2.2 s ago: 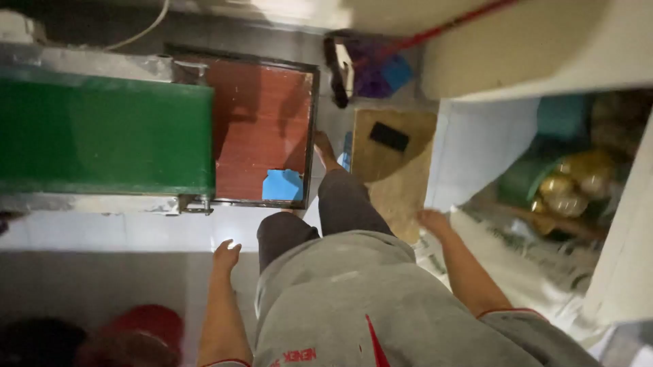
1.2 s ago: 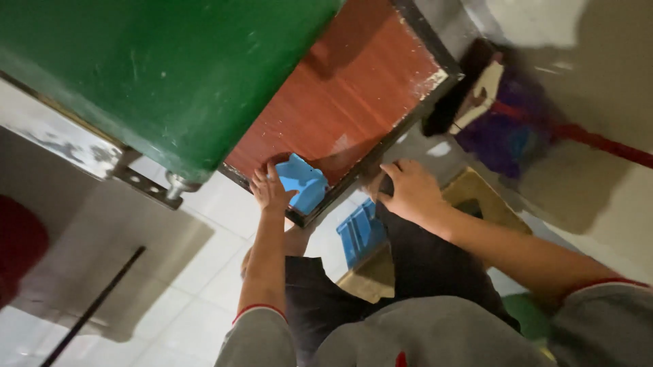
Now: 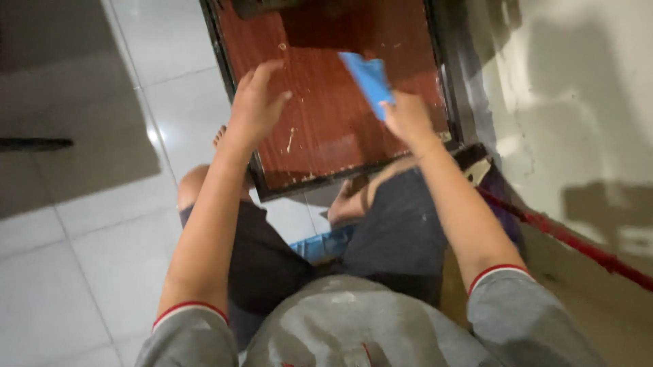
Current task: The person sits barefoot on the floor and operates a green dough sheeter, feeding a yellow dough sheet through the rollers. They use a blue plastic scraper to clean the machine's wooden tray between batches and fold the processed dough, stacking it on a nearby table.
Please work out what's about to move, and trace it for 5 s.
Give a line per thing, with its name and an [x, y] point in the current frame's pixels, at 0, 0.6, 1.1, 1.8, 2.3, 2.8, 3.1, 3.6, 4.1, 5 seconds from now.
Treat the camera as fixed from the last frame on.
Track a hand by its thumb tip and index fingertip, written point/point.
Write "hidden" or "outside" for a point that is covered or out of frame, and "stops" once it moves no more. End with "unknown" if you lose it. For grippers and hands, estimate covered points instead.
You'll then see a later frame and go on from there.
blue plastic scraper: [368, 82] [374, 63] [307, 128] [251, 43] [327, 67] [313, 129] [414, 75] [313, 134] [292, 98] [319, 136]
left hand: [287, 94]/[281, 64] [264, 104]/[250, 93] [259, 102]/[248, 92] [250, 97]/[242, 89] [249, 96]/[240, 89] [249, 96]/[238, 88] [248, 103]/[236, 95] [249, 101]/[237, 92] [255, 103]/[246, 89] [256, 121]/[247, 114]
right hand: [382, 103]/[387, 108] [349, 75]/[357, 62] [325, 131]/[306, 126] [301, 52]/[294, 41] [345, 86]/[344, 82] [326, 141]/[322, 137] [412, 105]/[414, 102] [322, 152]/[318, 145] [291, 102]/[295, 101] [347, 155]/[340, 143]

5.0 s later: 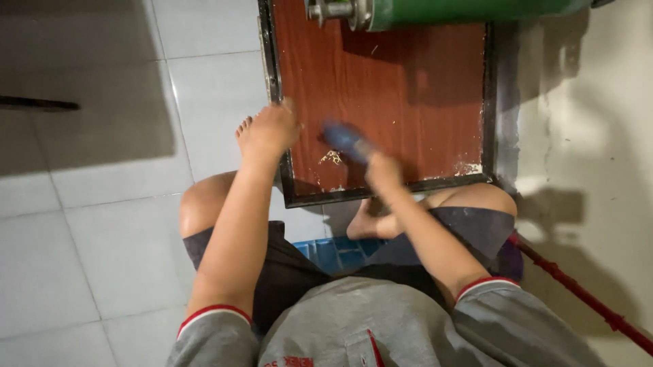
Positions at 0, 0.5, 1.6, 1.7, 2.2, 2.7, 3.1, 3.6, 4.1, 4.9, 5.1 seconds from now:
blue plastic scraper: [345, 141] [386, 133] [388, 146] [383, 153] [378, 151] [396, 148] [434, 150] [446, 143] [433, 147] [428, 159] [422, 139]
yellow dough sheet: hidden [478, 24] [478, 24] [478, 24] [478, 24] [478, 24] [478, 24] [443, 51] [421, 64] [405, 77] [403, 77]
left hand: [299, 131]/[289, 119] [336, 173]/[309, 141] [351, 100]/[342, 97] [358, 104]/[348, 84] [340, 123]/[337, 124] [381, 129]/[382, 128] [378, 89]/[356, 61] [389, 89]/[376, 89] [377, 118]/[364, 119] [361, 134]/[347, 130] [362, 134]/[347, 131]
right hand: [371, 166]/[367, 153] [390, 147]/[398, 140] [388, 162]/[391, 150] [384, 168]/[388, 159] [379, 164]/[384, 152] [394, 164]/[398, 151] [428, 171]/[433, 154] [442, 161]/[449, 150] [432, 164]/[438, 156] [425, 168]/[428, 173] [421, 144]/[425, 149]

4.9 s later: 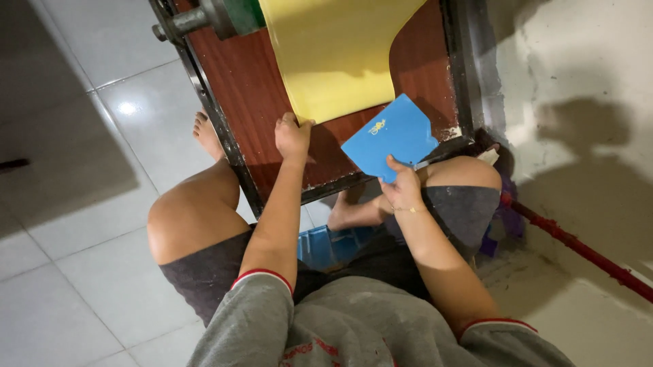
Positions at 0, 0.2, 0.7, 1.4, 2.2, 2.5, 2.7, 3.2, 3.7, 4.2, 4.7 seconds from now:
blue plastic scraper: [390, 139] [375, 119] [436, 98] [435, 121] stops
yellow dough sheet: [335, 56] [333, 56] [332, 60] [348, 56] [343, 54] [341, 54] [338, 54] [334, 61] [333, 62] [343, 60] [344, 62]
left hand: [313, 124]/[297, 124] [314, 124]/[297, 125] [309, 127]/[297, 125] [301, 78]/[279, 47] [298, 87]/[285, 93] [298, 95]/[293, 100] [298, 110]/[291, 109] [307, 125]/[289, 101] [309, 120]/[292, 101] [302, 67]/[287, 35] [308, 57]/[305, 42]
right hand: [386, 152]/[392, 154] [373, 128]/[382, 130] [415, 110]/[435, 108] [419, 36]/outside [402, 63]/[435, 63] [397, 78]/[400, 80] [399, 86]/[401, 89] [399, 100]/[397, 92] [396, 102]/[398, 93] [418, 32]/outside outside/[455, 0]

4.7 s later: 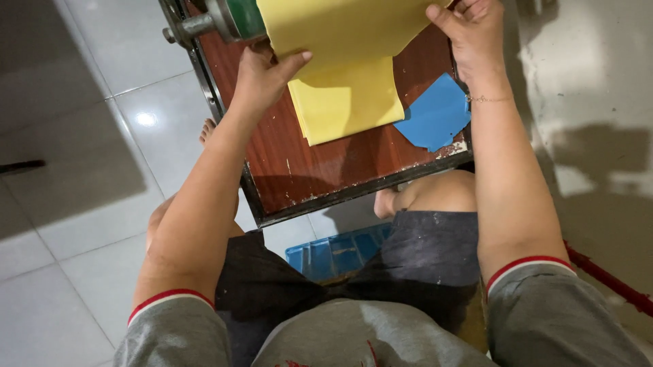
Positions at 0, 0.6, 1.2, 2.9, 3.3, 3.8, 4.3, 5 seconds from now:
yellow dough sheet: [342, 61] [346, 67] [341, 70] [341, 68] [343, 68] [344, 70] [342, 73] [337, 76]
left hand: [308, 55]/[306, 42] [311, 84]/[287, 100] [319, 117]/[304, 118] [306, 64]/[303, 56] [305, 62]/[303, 52] [308, 93]/[302, 87] [315, 124]/[295, 120] [306, 140]/[294, 135]
right hand: [427, 5]/[447, 6] [404, 50]/[408, 50] [397, 74]/[394, 68] [406, 25]/[413, 14] [405, 37]/[403, 26] [394, 74]/[399, 77] [398, 103]/[407, 106] [395, 116]/[396, 99]

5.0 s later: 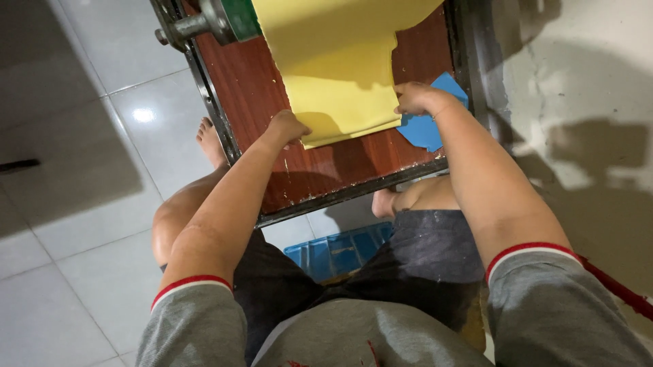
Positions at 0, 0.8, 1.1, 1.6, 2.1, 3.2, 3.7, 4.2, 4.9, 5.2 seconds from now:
left hand: [306, 134]/[294, 130] [306, 44]/[297, 28] [303, 53]/[299, 53] [301, 63]/[295, 63] [312, 104]/[299, 101] [311, 144]/[296, 140] [308, 65]/[265, 22] [307, 48]/[292, 63] [308, 64]/[306, 56] [314, 89]/[306, 81]
right hand: [396, 110]/[397, 93] [408, 3]/outside [406, 27]/[406, 16] [400, 45]/[397, 35] [392, 87]/[409, 88] [407, 118]/[407, 117] [400, 53]/[436, 22] [415, 11]/[419, 5] [409, 38]/[407, 27] [399, 61]/[401, 61]

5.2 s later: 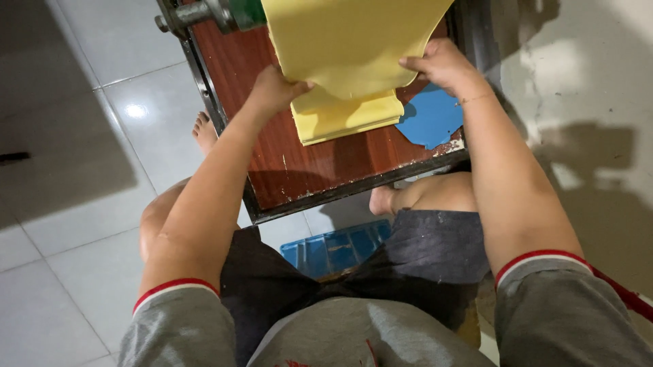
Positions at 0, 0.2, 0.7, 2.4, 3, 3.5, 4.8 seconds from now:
left hand: [313, 86]/[305, 77] [318, 99]/[305, 91] [317, 131]/[298, 124] [313, 53]/[310, 53] [305, 61]/[299, 59] [311, 105]/[299, 99] [313, 134]/[292, 123]
right hand: [399, 60]/[400, 59] [395, 73]/[405, 74] [395, 103]/[413, 106] [419, 5]/outside [408, 36]/[409, 34] [393, 81]/[397, 83] [396, 113]/[413, 114]

